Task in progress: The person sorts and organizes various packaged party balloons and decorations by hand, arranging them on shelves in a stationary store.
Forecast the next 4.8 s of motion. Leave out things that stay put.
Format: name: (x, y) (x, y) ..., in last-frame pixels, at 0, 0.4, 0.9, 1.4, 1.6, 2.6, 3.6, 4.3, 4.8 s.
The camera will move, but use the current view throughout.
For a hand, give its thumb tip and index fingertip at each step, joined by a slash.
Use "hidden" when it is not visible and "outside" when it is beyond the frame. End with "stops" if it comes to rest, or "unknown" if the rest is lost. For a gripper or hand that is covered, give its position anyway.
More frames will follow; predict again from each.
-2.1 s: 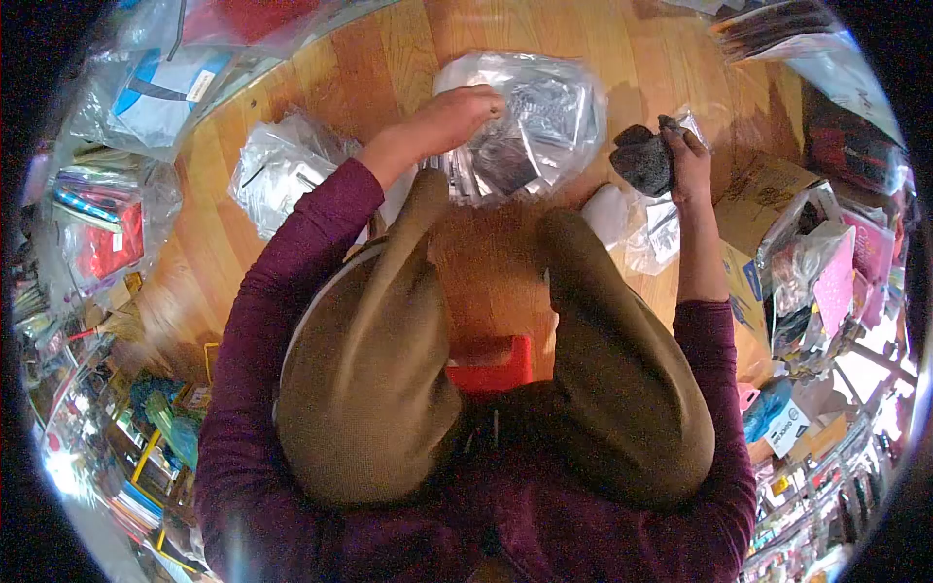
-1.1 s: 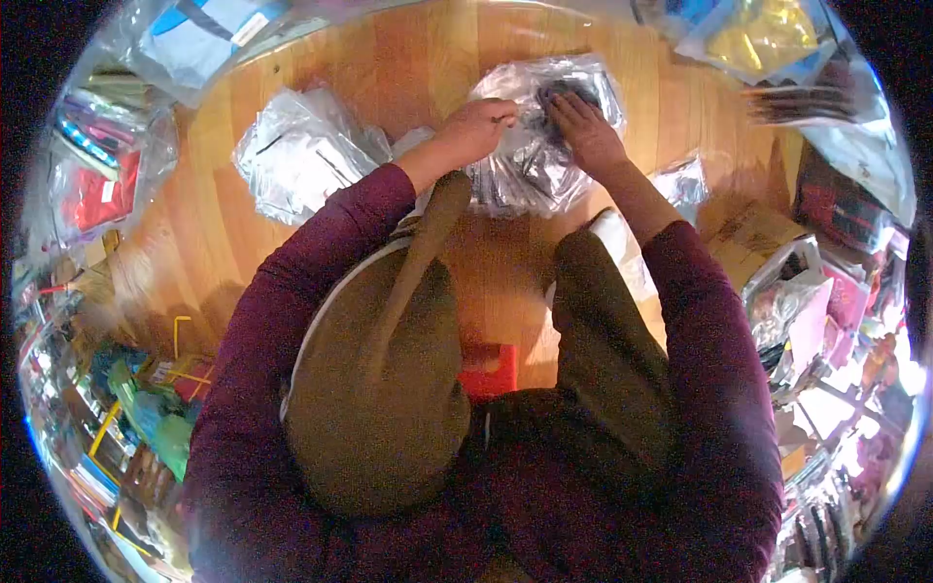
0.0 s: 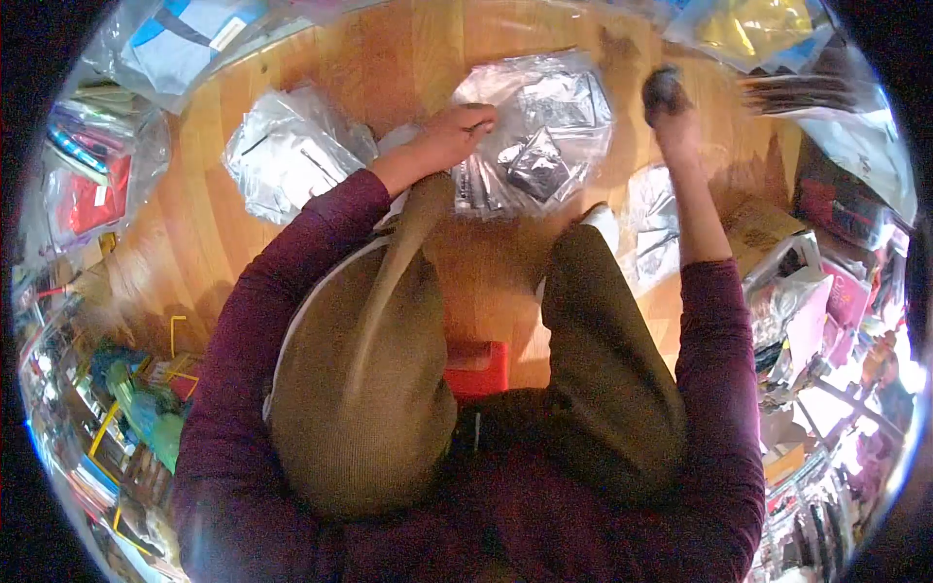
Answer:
dark gray cleaning cloth: (662, 93) (556, 86) (539, 80) (625, 135) (589, 87) (558, 135) (551, 135) (583, 138) (631, 60)
bundle of clear-packaged foil balloons: (531, 143) (531, 146) (528, 145) (530, 145) (534, 145) (515, 146) (528, 147) (532, 144) (550, 145)
left hand: (490, 126)/(495, 117) (494, 124)/(494, 115) (492, 118)/(490, 116) (494, 122)/(491, 122) (496, 123)/(495, 116) (555, 173)/(522, 99) (484, 130)/(487, 95) (497, 130)/(494, 100) (530, 154)/(536, 130)
right hand: (652, 99)/(655, 87) (564, 111)/(553, 82) (566, 106)/(548, 81) (640, 135)/(638, 119) (597, 88)/(602, 71) (578, 125)/(552, 117) (574, 155)/(567, 140) (604, 148)/(601, 129) (633, 58)/(637, 48)

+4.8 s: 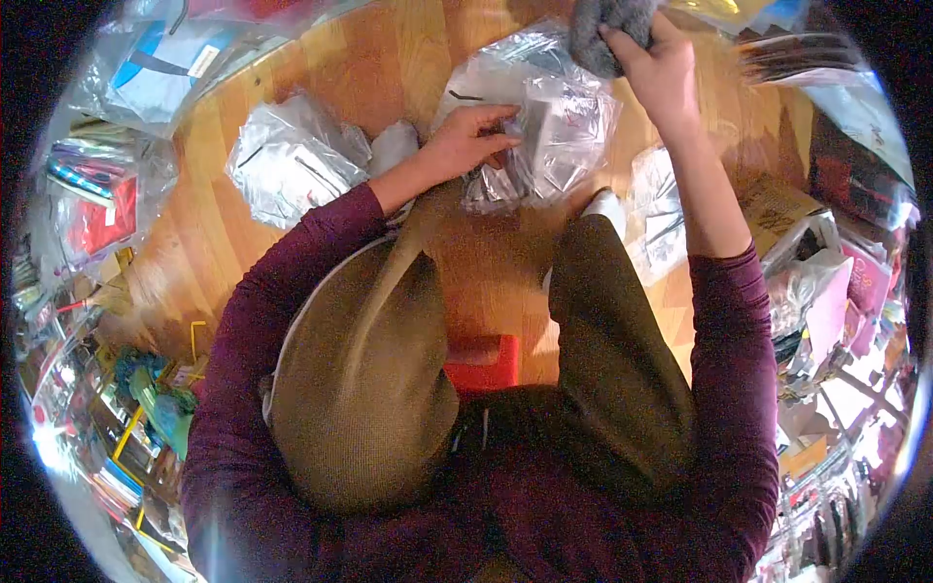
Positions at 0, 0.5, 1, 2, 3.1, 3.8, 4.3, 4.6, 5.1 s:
dark gray cleaning cloth: (606, 32) (555, 60) (597, 125) (531, 145) (582, 157) (500, 211) (533, 102) (542, 170) (562, 90)
left hand: (516, 142)/(522, 117) (500, 130)/(501, 109) (504, 148)/(508, 119) (495, 134)/(506, 107) (492, 136)/(512, 111) (512, 137)/(503, 102) (480, 128)/(484, 98) (471, 127)/(479, 99) (467, 133)/(477, 103)
right hand: (608, 29)/(612, 19) (561, 73)/(567, 52) (607, 128)/(612, 109) (543, 152)/(541, 136) (600, 158)/(597, 139) (519, 216)/(495, 182) (543, 112)/(540, 91) (551, 181)/(541, 167) (566, 99)/(565, 79)

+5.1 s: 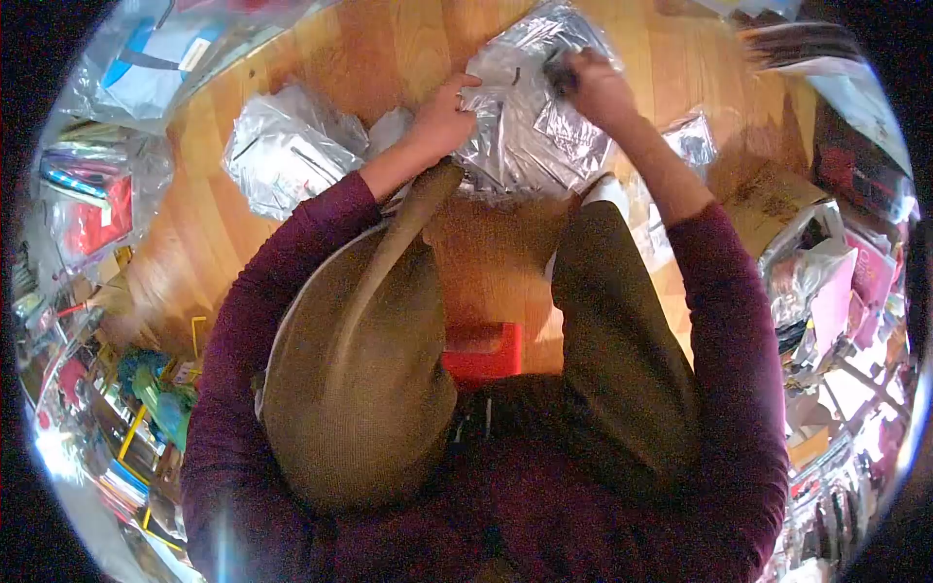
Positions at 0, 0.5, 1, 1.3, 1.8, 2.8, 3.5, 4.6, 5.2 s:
dark gray cleaning cloth: (563, 74) (608, 118) (613, 130) (597, 154) (573, 151) (555, 131) (577, 122) stops
bundle of clear-packaged foil balloons: (531, 125) (536, 131) (529, 135) (523, 135) (520, 133) (512, 140) (511, 141) (507, 126) (505, 129)
left hand: (466, 118)/(476, 88) (467, 118)/(476, 88) (528, 139)/(538, 110) (476, 126)/(458, 91) (490, 122)/(481, 117) (506, 96)/(515, 68) (509, 101)/(514, 95) (497, 104)/(493, 93) (507, 111)/(503, 103)
right hand: (567, 84)/(565, 63) (617, 129)/(615, 105) (613, 131)/(603, 121) (601, 157)/(586, 142) (581, 166)/(567, 145) (562, 123)/(547, 112) (584, 123)/(569, 103) (590, 124)/(568, 95) (590, 127)/(567, 93)

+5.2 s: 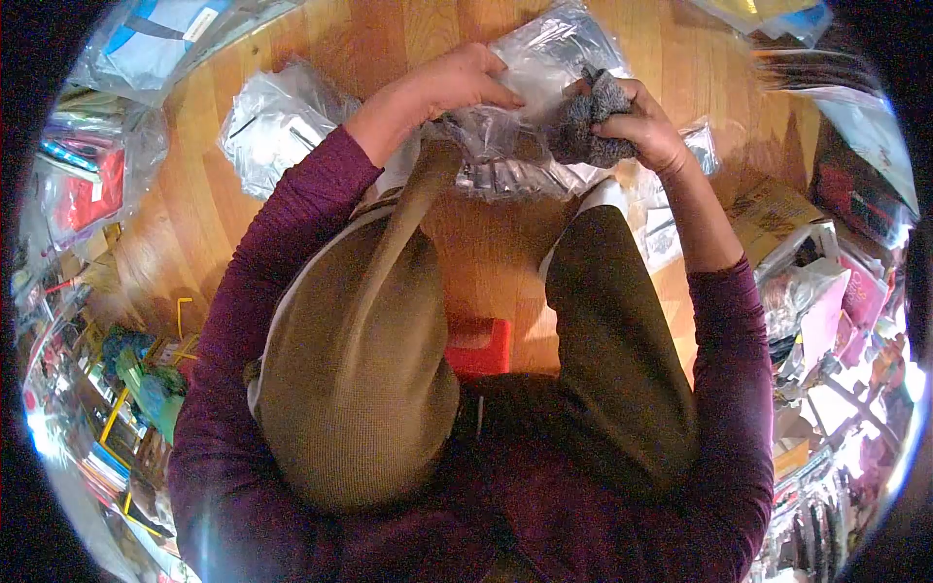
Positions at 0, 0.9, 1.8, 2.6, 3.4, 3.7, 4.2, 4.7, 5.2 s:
dark gray cleaning cloth: (590, 121) (586, 117) (548, 138) (541, 146) (537, 153) (537, 156) (538, 158) (523, 160) (399, 123)
bundle of clear-packaged foil balloons: (513, 124) (519, 145) (299, 142) (296, 136) (294, 131) (294, 130) (298, 127) (299, 124) (313, 108)
left hand: (517, 106)/(513, 98) (514, 112)/(526, 110) (247, 148)/(247, 139) (231, 135)/(228, 129) (228, 126)/(228, 113) (225, 119)/(226, 108) (229, 122)/(231, 112) (227, 125)/(231, 112) (249, 106)/(247, 95)
right hand: (600, 129)/(579, 94) (594, 116)/(584, 76) (569, 145)/(538, 112) (553, 155)/(528, 126) (551, 161)/(527, 136) (550, 164)/(528, 140) (553, 169)/(527, 145) (540, 169)/(513, 144) (409, 130)/(383, 95)

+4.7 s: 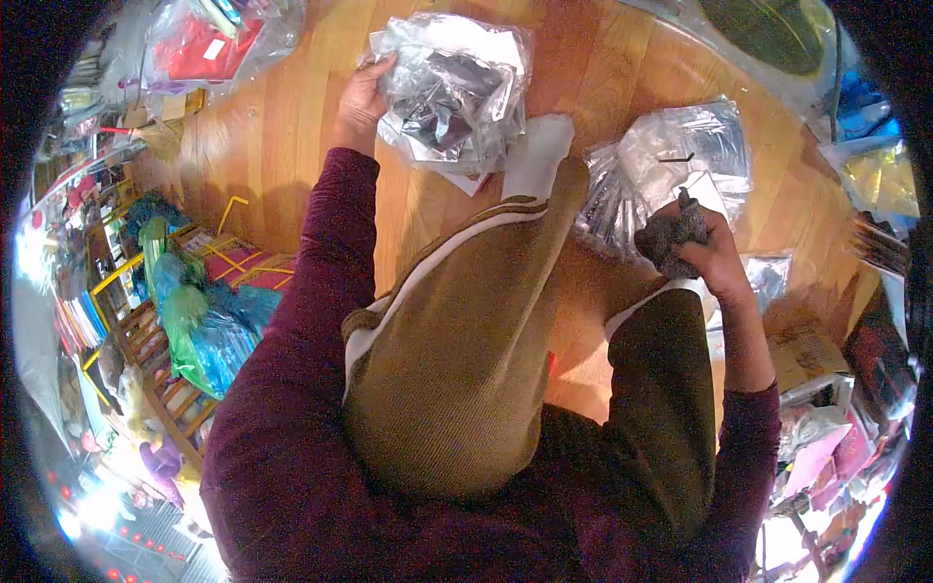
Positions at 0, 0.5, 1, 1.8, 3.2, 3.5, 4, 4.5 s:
dark gray cleaning cloth: (671, 236) (597, 154) (472, 66) (526, 115) (718, 248) (722, 200) (712, 236) (693, 219)
bundle of clear-packaged foil balloons: (449, 90) (469, 83) (458, 98) (474, 91) (466, 75) stops
bundle of clear-packaged foil balloons: (647, 192) (647, 192) (647, 192) (647, 192) (675, 219) (673, 226) (671, 221) (662, 218)
left hand: (392, 56)/(397, 45) (428, 50)/(429, 38) (448, 58)/(452, 44) (419, 57)/(405, 56) (673, 183)/(685, 160) (687, 196)/(696, 184) (667, 177)/(671, 172) (663, 176)/(664, 172)
right hand: (681, 251)/(668, 219) (606, 167)/(592, 121) (457, 67)/(470, 40) (506, 106)/(522, 96) (701, 260)/(704, 249) (720, 220)/(720, 211) (704, 248)/(702, 235) (687, 230)/(695, 224)

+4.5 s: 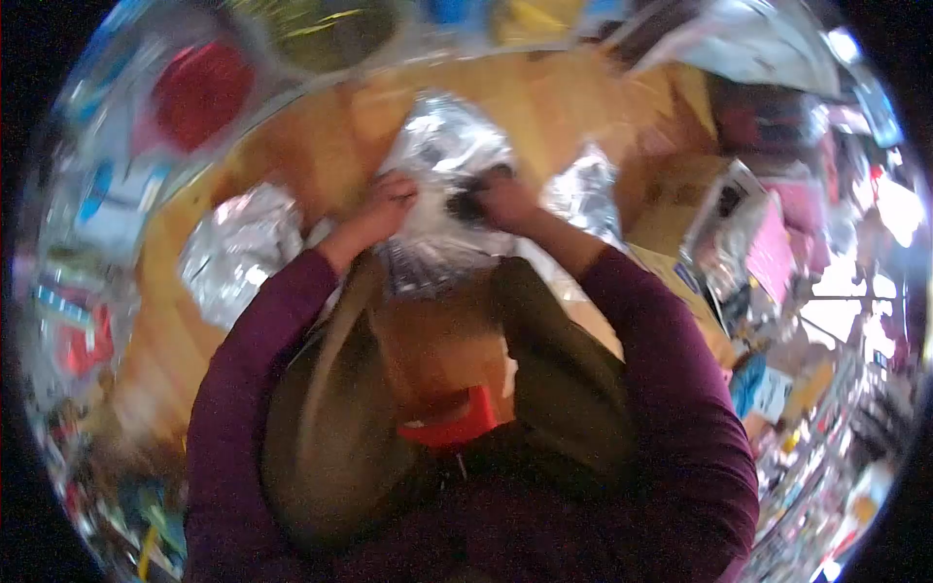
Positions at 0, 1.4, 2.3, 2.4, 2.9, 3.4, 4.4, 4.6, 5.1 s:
dark gray cleaning cloth: (474, 200) (475, 219) (435, 128) (429, 169) (492, 225) (485, 210) (477, 243) (520, 183) (458, 216)
bundle of clear-packaged foil balloons: (442, 226) (432, 226) (445, 225) (438, 225) (433, 235) (435, 238) (427, 240) (437, 234) (425, 245)
left hand: (413, 198)/(413, 194) (409, 197)/(409, 190) (419, 200)/(417, 192) (417, 201)/(415, 194) (418, 210)/(425, 200) (409, 209)/(394, 192) (403, 239)/(397, 236) (392, 231)/(391, 231) (382, 220)/(380, 221)
right hand: (476, 213)/(480, 201) (482, 227)/(473, 207) (452, 133)/(443, 114) (442, 180)/(432, 166) (508, 228)/(497, 219) (497, 216)/(486, 209) (489, 242)/(474, 237) (521, 180)/(509, 174) (472, 232)/(464, 223)

